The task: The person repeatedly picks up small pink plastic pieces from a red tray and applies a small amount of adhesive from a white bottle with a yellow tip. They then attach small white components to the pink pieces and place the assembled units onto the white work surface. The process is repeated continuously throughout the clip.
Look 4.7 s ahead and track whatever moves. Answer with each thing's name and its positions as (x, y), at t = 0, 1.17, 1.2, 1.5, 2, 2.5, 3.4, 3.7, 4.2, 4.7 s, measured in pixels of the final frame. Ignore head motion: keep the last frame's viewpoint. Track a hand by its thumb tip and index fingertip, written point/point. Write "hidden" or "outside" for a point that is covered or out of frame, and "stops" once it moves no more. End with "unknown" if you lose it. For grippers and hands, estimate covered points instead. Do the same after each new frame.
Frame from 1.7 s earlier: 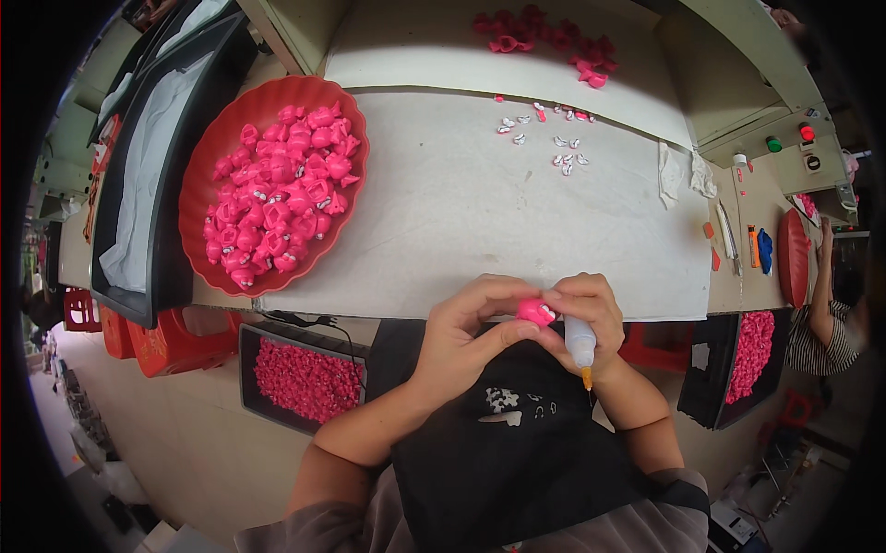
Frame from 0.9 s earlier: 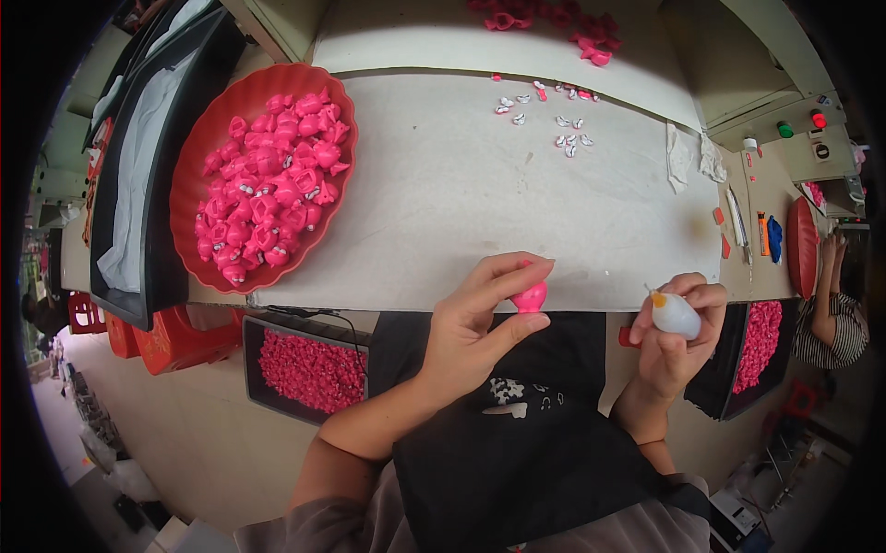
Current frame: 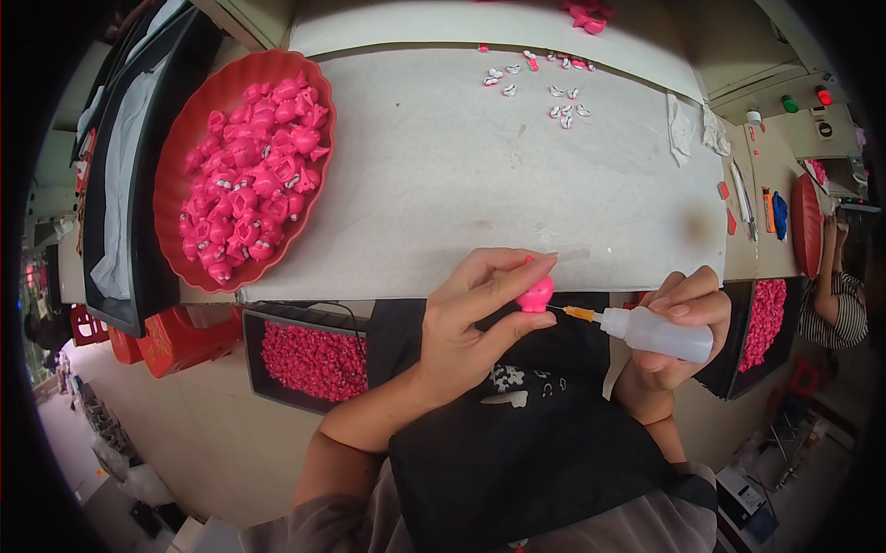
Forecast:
white glue bottle with yellow tip: (659, 333) (741, 230) (744, 223) (690, 148) (604, 289) (599, 273) (619, 43) (617, 28) (588, 83) (554, 68)
pink plastic toy piece: (534, 293) (524, 289) (525, 287) (530, 263) (526, 251) (525, 250) (471, 202) (471, 201) (459, 218) (377, 210)
white wiping tissue: (680, 129) (680, 129) (680, 129) (687, 119) (547, 225) (542, 224) (652, 135) stops
left hand: (547, 318)/(549, 260) (544, 311)/(542, 270) (543, 309)/(541, 269) (543, 283)/(541, 249) (537, 267)/(532, 236) (533, 269)/(531, 240) (489, 216)/(477, 187) (491, 218)/(480, 188) (484, 231)/(472, 201) (398, 224)/(379, 191)
right hand: (630, 376)/(674, 314) (724, 237)/(743, 213) (724, 217)/(739, 195) (681, 140)/(687, 135) (565, 277)/(555, 257) (565, 266)/(562, 253) (600, 60)/(608, 42) (599, 52)/(603, 34) (591, 92)/(573, 55) (537, 77)/(517, 50)

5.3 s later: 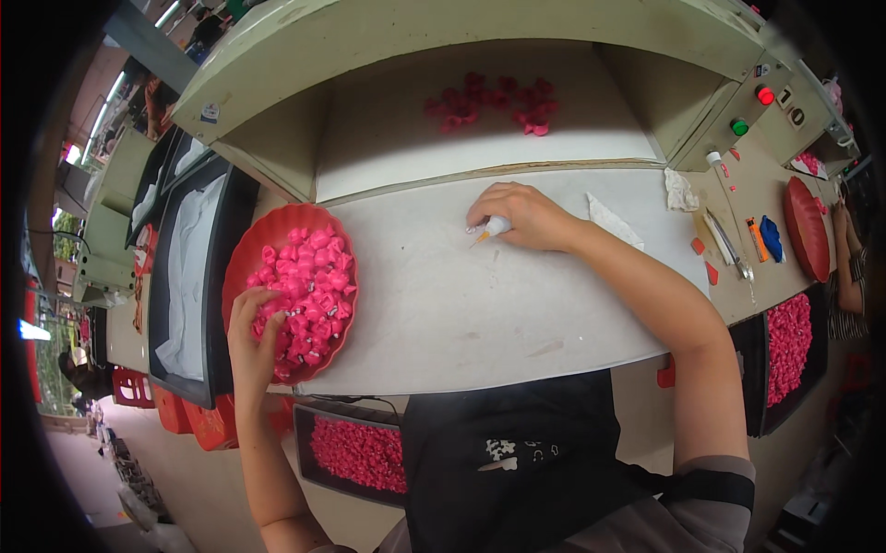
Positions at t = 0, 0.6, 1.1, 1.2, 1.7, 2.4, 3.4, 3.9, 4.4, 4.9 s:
white glue bottle with yellow tip: (496, 225) (655, 243) (653, 333) (639, 372) (584, 410) (587, 419) (556, 236) (548, 372) (559, 390) (567, 404)
pink plastic toy piece: hidden hidden (504, 324) (503, 344) (504, 361) (510, 361) (471, 341) (494, 353) (511, 378) (517, 388)
left hand: (279, 318)/(272, 295) (519, 129)/(515, 111) (510, 342)/(511, 311) (511, 362)/(510, 331) (508, 378)/(505, 349) (515, 377)/(514, 351) (479, 357)/(473, 331) (500, 364)/(497, 340) (512, 389)/(523, 367) (517, 394)/(530, 377)
right hand: (494, 233)/(473, 217) (642, 249)/(643, 215) (637, 343)/(660, 318) (608, 392)/(646, 354) (546, 426)/(585, 398) (548, 435)/(584, 407) (541, 246)/(541, 236) (507, 357)/(500, 341) (517, 394)/(501, 364) (526, 401)/(517, 378)

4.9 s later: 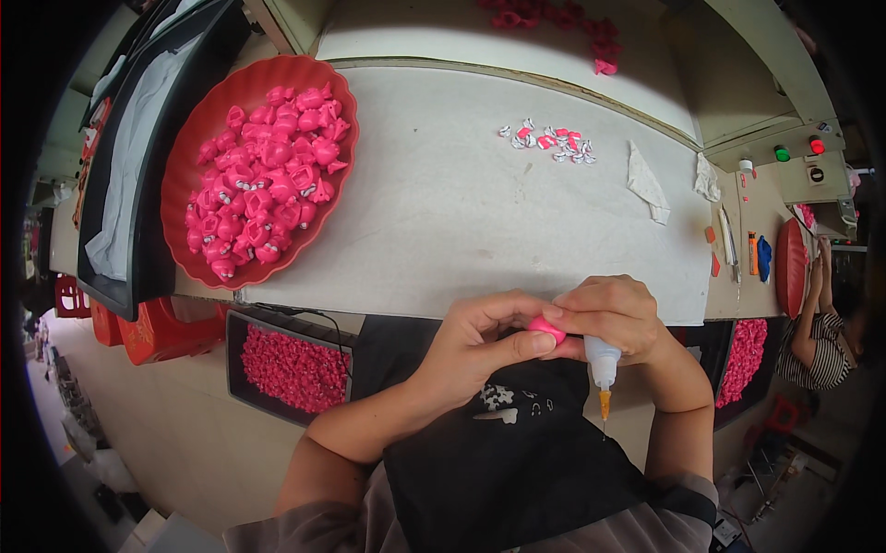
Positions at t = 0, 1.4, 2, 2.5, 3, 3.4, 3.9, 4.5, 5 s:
white glue bottle with yellow tip: (602, 358) (497, 323) (644, 300) (687, 308) (633, 366) (617, 366) (622, 376) (675, 314) (600, 128)
pink plastic toy piece: (545, 329) (439, 300) hidden hidden hidden hidden hidden hidden hidden
pink plastic toy piece: (605, 66) (605, 66) (602, 67) (552, 243) (521, 299) (525, 303) (530, 303) (510, 286) (507, 260)
left hand: (548, 336)/(561, 318) (444, 312)/(459, 282) (607, 84)/(599, 54) (558, 240)/(560, 213) (526, 318)/(535, 278) (530, 324)/(540, 283) (532, 320)/(544, 283) (519, 306)/(526, 267) (516, 279)/(522, 243)
right hand: (547, 346)/(551, 317) (450, 314)/(429, 277) (625, 307)/(647, 279) (684, 323)/(689, 292) (590, 395)/(646, 356) (575, 387)/(630, 357) (574, 401)/(635, 366) (644, 319)/(683, 290) (578, 135)/(583, 124)

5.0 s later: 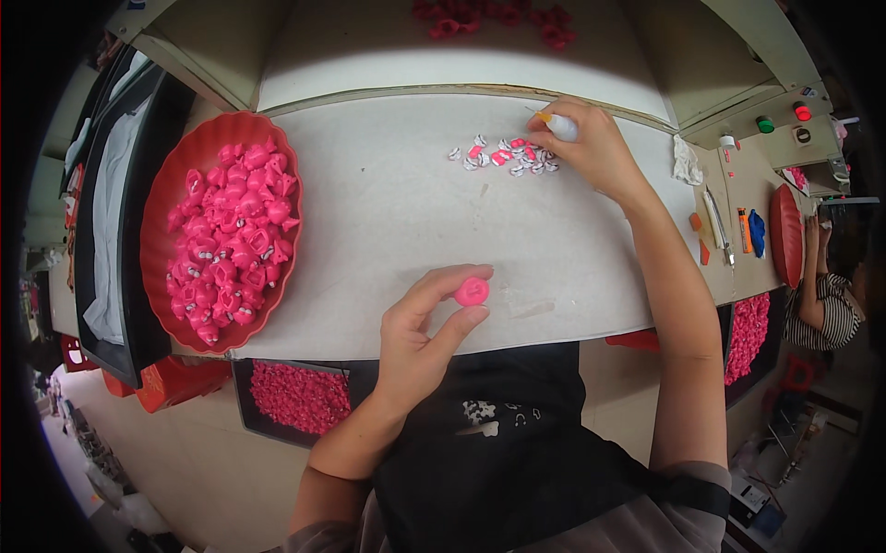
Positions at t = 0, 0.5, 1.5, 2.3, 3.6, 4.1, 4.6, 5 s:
white glue bottle with yellow tip: (561, 127) (584, 287) (576, 396) (452, 356) (665, 328) (586, 393) (587, 395) (577, 398)
pink plastic toy piece: (472, 290) (476, 314) (518, 385) (359, 380) hidden hidden hidden hidden
pink plastic toy piece: hidden hidden hidden hidden (485, 306) (478, 329) (487, 330) (487, 333)
left hand: (481, 311)/(482, 273) (493, 329)/(491, 294) (525, 382)/(541, 354) (394, 346)/(411, 317) (500, 327)/(496, 296) (499, 349)/(487, 312) (499, 344)/(492, 320) (498, 345)/(494, 322)
right hand: (537, 139)/(542, 126) (519, 292)/(523, 271) (525, 382)/(524, 357) (415, 355)/(381, 325) (652, 346)/(676, 306) (544, 412)/(596, 384) (544, 417)/(594, 384) (538, 407)/(584, 387)

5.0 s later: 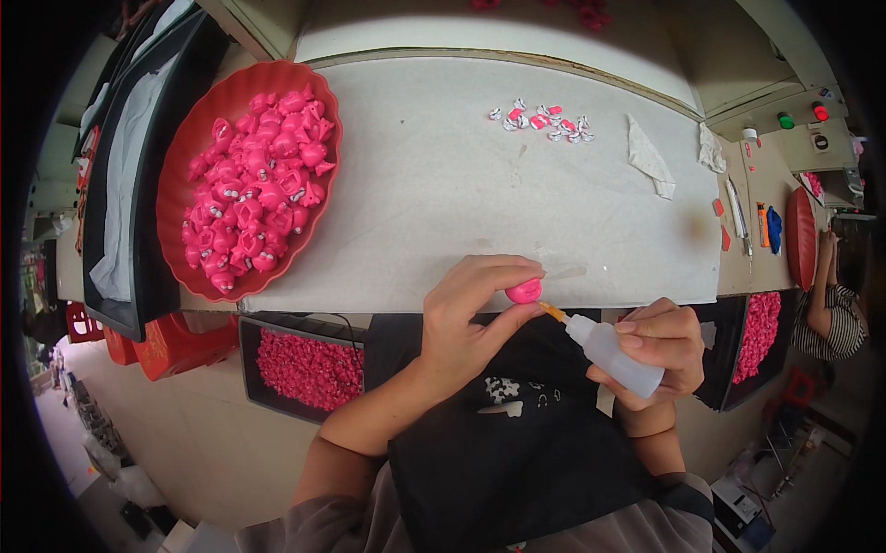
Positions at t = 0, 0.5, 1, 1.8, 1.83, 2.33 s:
white glue bottle with yellow tip: (616, 355) (643, 150) (588, 111) (625, 265) (621, 271) (595, 320)
pink plastic toy piece: (523, 289) (490, 255) (492, 258) (522, 277) (523, 278) (536, 296)
small white eye component: hidden hidden hidden (564, 262) (560, 265) (537, 286)
left hand: (533, 304)/(532, 277) (501, 280)/(500, 246) (499, 281)/(500, 248) (529, 298)/(528, 261) (531, 299)/(529, 261) (540, 311)/(547, 283)
right hand: (574, 367)/(626, 341) (617, 155)/(616, 127) (571, 122)/(575, 111) (567, 262)/(566, 250) (564, 270)/(564, 257) (543, 313)/(544, 283)

